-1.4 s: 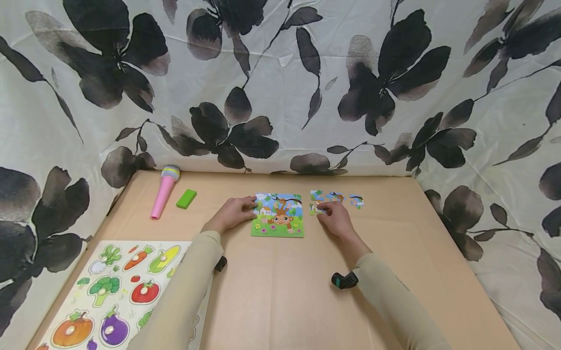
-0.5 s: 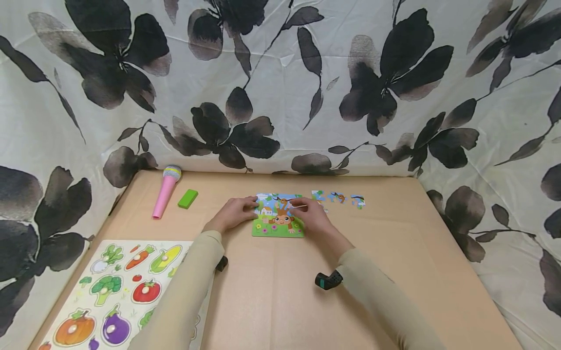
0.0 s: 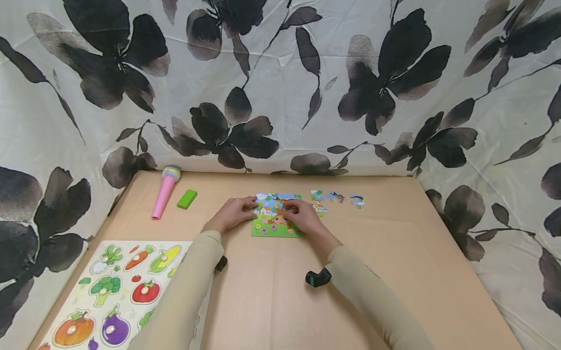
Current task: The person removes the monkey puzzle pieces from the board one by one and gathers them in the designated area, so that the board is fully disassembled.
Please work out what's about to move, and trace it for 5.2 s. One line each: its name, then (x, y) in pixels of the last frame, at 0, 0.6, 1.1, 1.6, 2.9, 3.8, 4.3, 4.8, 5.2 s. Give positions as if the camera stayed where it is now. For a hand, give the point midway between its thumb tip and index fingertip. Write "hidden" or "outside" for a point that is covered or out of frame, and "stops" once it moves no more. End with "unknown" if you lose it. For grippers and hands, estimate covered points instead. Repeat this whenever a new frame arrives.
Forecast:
puzzle piece with monkey's head: (278, 214) (278, 214) (277, 213) (278, 213) (278, 212) (281, 210) (300, 208) (341, 210) (340, 215)
right hand: (281, 210) (276, 212) (273, 213) (273, 214) (275, 213) (279, 208) (301, 203) (342, 206) (340, 212)

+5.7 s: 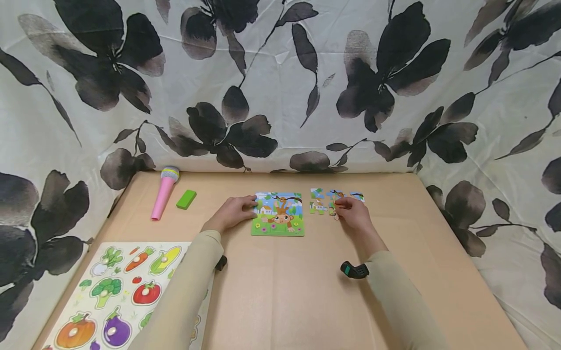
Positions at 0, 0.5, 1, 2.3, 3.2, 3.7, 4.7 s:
right hand: (336, 207) (336, 208) (335, 209) (289, 212) (287, 213) stops

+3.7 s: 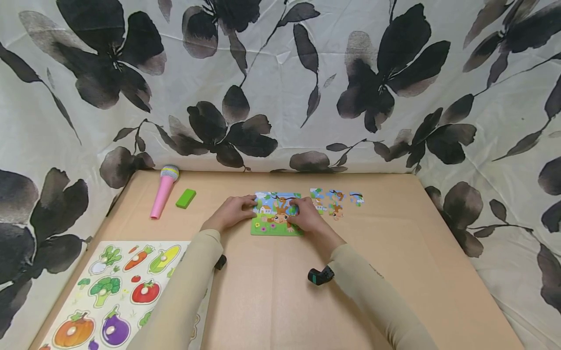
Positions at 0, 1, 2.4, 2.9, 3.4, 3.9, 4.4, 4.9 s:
blue and green edge puzzle piece: (293, 211) (291, 211) (293, 211) (295, 209) (320, 209) (361, 207) (360, 213) (358, 212)
right hand: (286, 212) (283, 214) (284, 213) (287, 210) (313, 208) (355, 204) (358, 213) (358, 213)

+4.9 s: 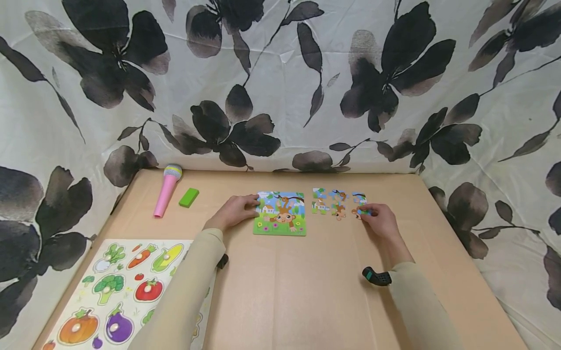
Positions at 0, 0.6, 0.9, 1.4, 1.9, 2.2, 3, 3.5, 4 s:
right hand: (361, 213) (362, 214) (362, 213) (325, 205) (276, 210) (267, 218) (261, 224) stops

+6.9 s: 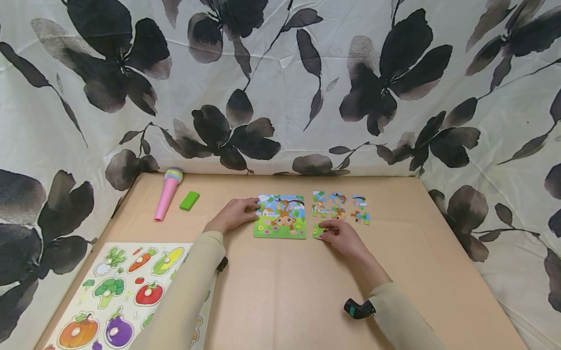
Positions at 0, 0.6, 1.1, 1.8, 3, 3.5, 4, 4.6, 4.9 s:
right hand: (318, 233) (319, 230) (319, 230) (286, 221) (278, 229) stops

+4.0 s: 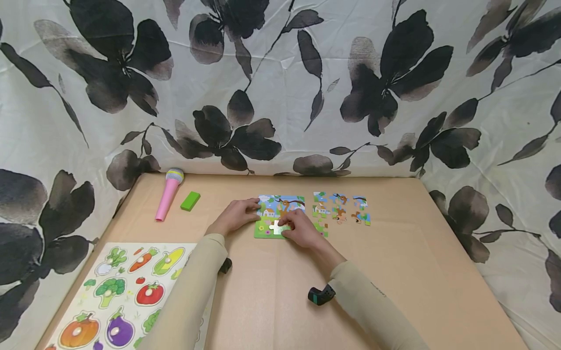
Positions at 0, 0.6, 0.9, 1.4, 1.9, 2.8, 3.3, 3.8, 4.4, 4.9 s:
green edge puzzle piece: (278, 228) (277, 227) (278, 229) (281, 229) (282, 228) (297, 224) (330, 231) (343, 232) stops
right hand: (279, 231) (279, 231) (278, 232) (277, 228) (278, 227) (293, 222) (328, 230) (343, 231) (344, 233) (319, 223)

